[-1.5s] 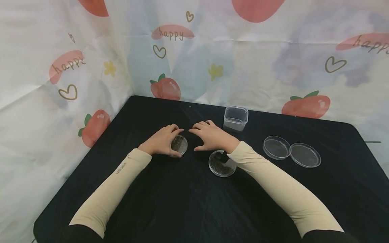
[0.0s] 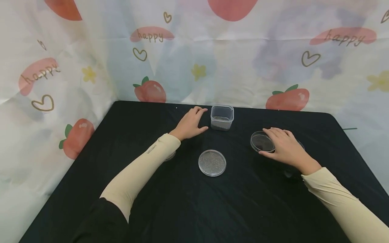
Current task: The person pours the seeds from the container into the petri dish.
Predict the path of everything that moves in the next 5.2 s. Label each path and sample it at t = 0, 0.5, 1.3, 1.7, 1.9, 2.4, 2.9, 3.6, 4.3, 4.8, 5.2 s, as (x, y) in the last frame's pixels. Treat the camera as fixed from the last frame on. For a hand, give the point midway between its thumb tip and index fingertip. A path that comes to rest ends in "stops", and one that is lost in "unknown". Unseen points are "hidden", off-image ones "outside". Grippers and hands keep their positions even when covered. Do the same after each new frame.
clear square plastic seed container: (222, 117) (222, 117) (222, 117) (222, 117) (222, 117) (222, 117) (224, 116) (232, 115) (242, 123) (245, 123) (249, 122)
left hand: (214, 118) (217, 116) (222, 116) (223, 115) (224, 115) (225, 116) (227, 115) (235, 114) (245, 121) (247, 121) (251, 120)
right hand: (268, 142) (274, 145) stops

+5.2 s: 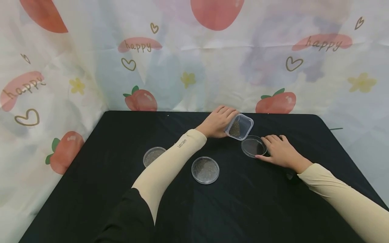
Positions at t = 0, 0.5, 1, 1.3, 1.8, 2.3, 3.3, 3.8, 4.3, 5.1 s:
clear square plastic seed container: (239, 126) (244, 127) (249, 129) (251, 128) (252, 129) (253, 128) (254, 127) (255, 126) (255, 126) (251, 124)
left hand: (241, 124) (246, 124) (251, 125) (253, 124) (254, 125) (255, 124) (257, 123) (258, 122) (258, 121) (255, 118)

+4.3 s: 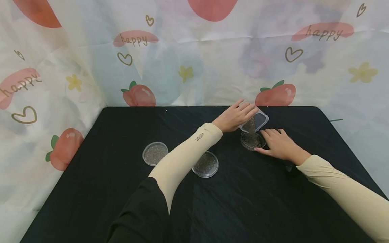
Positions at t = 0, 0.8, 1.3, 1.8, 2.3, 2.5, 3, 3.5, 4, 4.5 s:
clear square plastic seed container: (253, 120) (250, 118) (253, 116) (260, 118) (260, 117) (260, 118) (253, 119) (241, 117) (225, 111) (211, 113)
left hand: (257, 115) (254, 112) (256, 110) (263, 111) (264, 111) (263, 111) (256, 112) (243, 113) (226, 110) (214, 111)

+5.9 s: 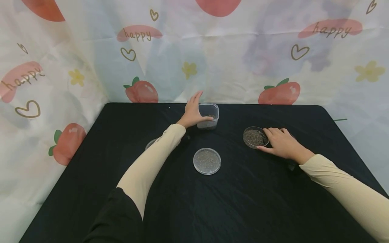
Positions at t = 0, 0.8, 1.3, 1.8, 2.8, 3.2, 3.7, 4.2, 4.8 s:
clear petri dish lid: hidden hidden hidden hidden (282, 141) (281, 141) (282, 136) (274, 134) (262, 133)
left hand: (215, 105) (257, 126) (258, 134) stops

